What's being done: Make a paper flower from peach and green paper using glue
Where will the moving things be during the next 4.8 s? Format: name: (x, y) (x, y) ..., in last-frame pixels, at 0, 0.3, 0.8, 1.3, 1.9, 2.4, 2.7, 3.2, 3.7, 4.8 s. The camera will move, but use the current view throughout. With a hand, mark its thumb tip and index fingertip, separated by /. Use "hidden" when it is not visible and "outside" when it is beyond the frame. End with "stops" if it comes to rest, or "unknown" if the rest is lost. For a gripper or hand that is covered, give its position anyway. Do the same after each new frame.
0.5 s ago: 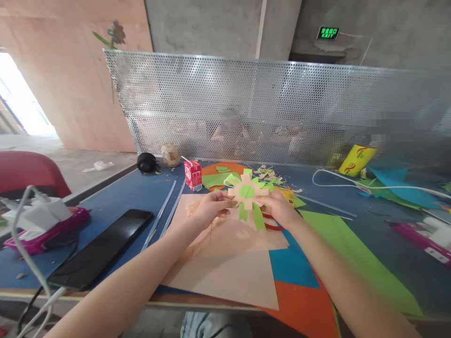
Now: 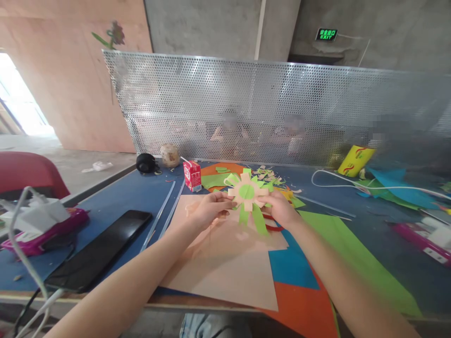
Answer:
peach and green paper flower: (247, 192) (249, 189) (239, 201) (235, 210) stops
yellow hot glue gun: (288, 195) (288, 195) (288, 195) (288, 195) (283, 192) (281, 168) (253, 175) (251, 181) stops
left hand: (236, 205)/(233, 200) (236, 204)/(234, 199) (220, 187)/(217, 186) (220, 188)/(217, 188) (225, 191)/(221, 192) (219, 183)/(214, 180) (221, 184)/(219, 189) (219, 184)/(216, 190) (220, 186)/(218, 190) (216, 182)/(213, 187)
right hand: (255, 199)/(253, 197) (260, 196)/(260, 194) (251, 201)/(249, 196) (282, 192)/(279, 193) (286, 198)/(287, 198) (278, 181)/(279, 175) (260, 192)/(263, 193) (256, 194)/(258, 191) stops

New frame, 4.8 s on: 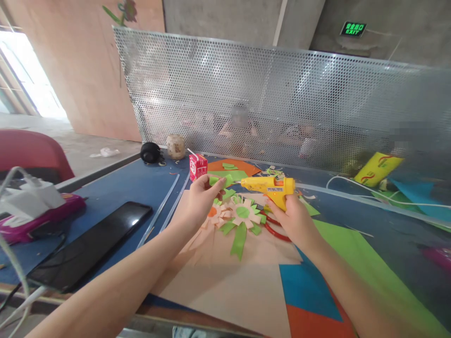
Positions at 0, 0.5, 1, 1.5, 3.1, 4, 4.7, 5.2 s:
peach and green paper flower: (242, 212) (242, 212) (242, 212) (242, 212) (242, 212) (243, 213) (259, 212) (265, 204)
yellow hot glue gun: (272, 187) (276, 186) (272, 189) (271, 189) (297, 203) (311, 208) stops
small green paper loop petal: (225, 180) (228, 183) (226, 183) (228, 189) (228, 189) (235, 196) (240, 200) (237, 193)
left hand: (225, 180)/(221, 185) (227, 181)/(223, 188) (226, 181)/(221, 187) (230, 188)/(225, 194) (230, 185)/(224, 191) (239, 193)/(227, 200) (243, 196)/(233, 202) (241, 198)/(234, 199)
right hand: (268, 200)/(270, 195) (271, 198)/(272, 193) (267, 202)/(268, 198) (268, 202)/(271, 197) (297, 199)/(302, 205) (257, 221)/(259, 215) (268, 202)/(269, 199) (272, 200)/(274, 197)

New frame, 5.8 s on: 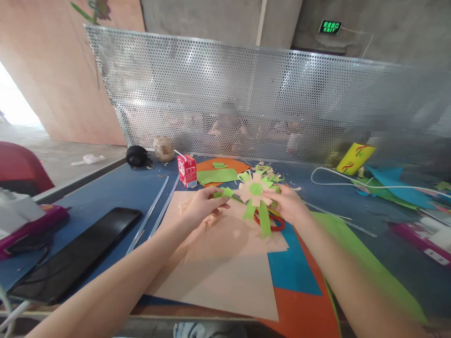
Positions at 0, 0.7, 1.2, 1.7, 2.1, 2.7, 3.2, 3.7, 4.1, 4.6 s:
peach and green paper flower: (256, 189) (263, 176) (253, 183) (254, 185) (255, 188) (253, 187) stops
small green paper loop petal: (226, 193) (231, 193) (233, 200) stops
left hand: (232, 199)/(227, 198) (234, 196)/(230, 197) (237, 203)/(235, 205) (235, 200)/(234, 201) (237, 200)/(236, 203) (236, 202)/(239, 204) stops
right hand: (262, 193)/(267, 187) (269, 184)/(271, 179) (262, 189)/(264, 183) stops

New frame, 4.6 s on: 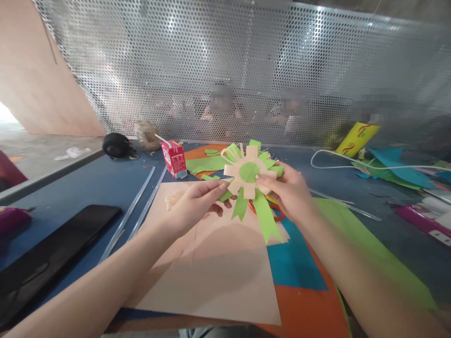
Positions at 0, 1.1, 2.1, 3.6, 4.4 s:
peach and green paper flower: (249, 172) (246, 175) (244, 177) (244, 176) (239, 182)
small green paper loop petal: (226, 193) (222, 196) (220, 197) (220, 199) (219, 203)
left hand: (229, 184)/(231, 198) (226, 184)/(226, 176) (227, 186)/(227, 176) (227, 187)/(229, 179) (232, 191)/(232, 181)
right hand: (260, 176)/(262, 166) (257, 178)/(259, 167) (256, 179)/(260, 169) (255, 181)/(258, 170) (250, 186)/(255, 175)

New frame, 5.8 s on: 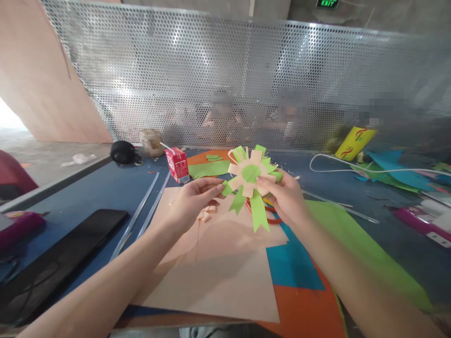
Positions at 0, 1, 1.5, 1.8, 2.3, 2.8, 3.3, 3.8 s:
peach and green paper flower: (251, 173) (249, 174) (248, 176) (251, 175) (234, 198) (231, 204) stops
left hand: (224, 187)/(223, 183) (223, 185)/(225, 179) (225, 188)/(228, 179) (221, 188)/(220, 184) (218, 187)/(221, 194) (223, 191)/(225, 196) stops
right hand: (260, 178)/(264, 171) (259, 179)/(262, 171) (257, 180)/(261, 171) (261, 180)/(266, 174) (255, 208)/(248, 208) (252, 214)/(245, 216) (252, 215)/(245, 217) (248, 217)/(244, 220)

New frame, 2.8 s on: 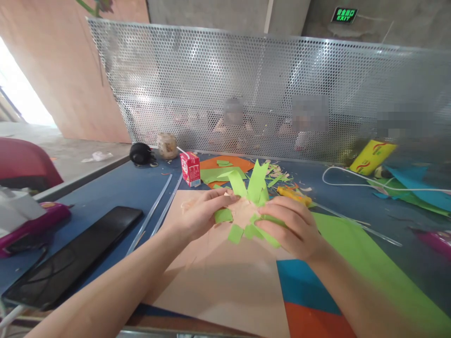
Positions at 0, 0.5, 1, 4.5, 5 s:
peach and green paper flower: (245, 211) (244, 213) (242, 213) (264, 180) (263, 182)
right hand: (266, 223)/(259, 224) (266, 224)/(259, 226) (262, 226)/(257, 228) (273, 188)/(274, 184) (272, 190)/(276, 189)

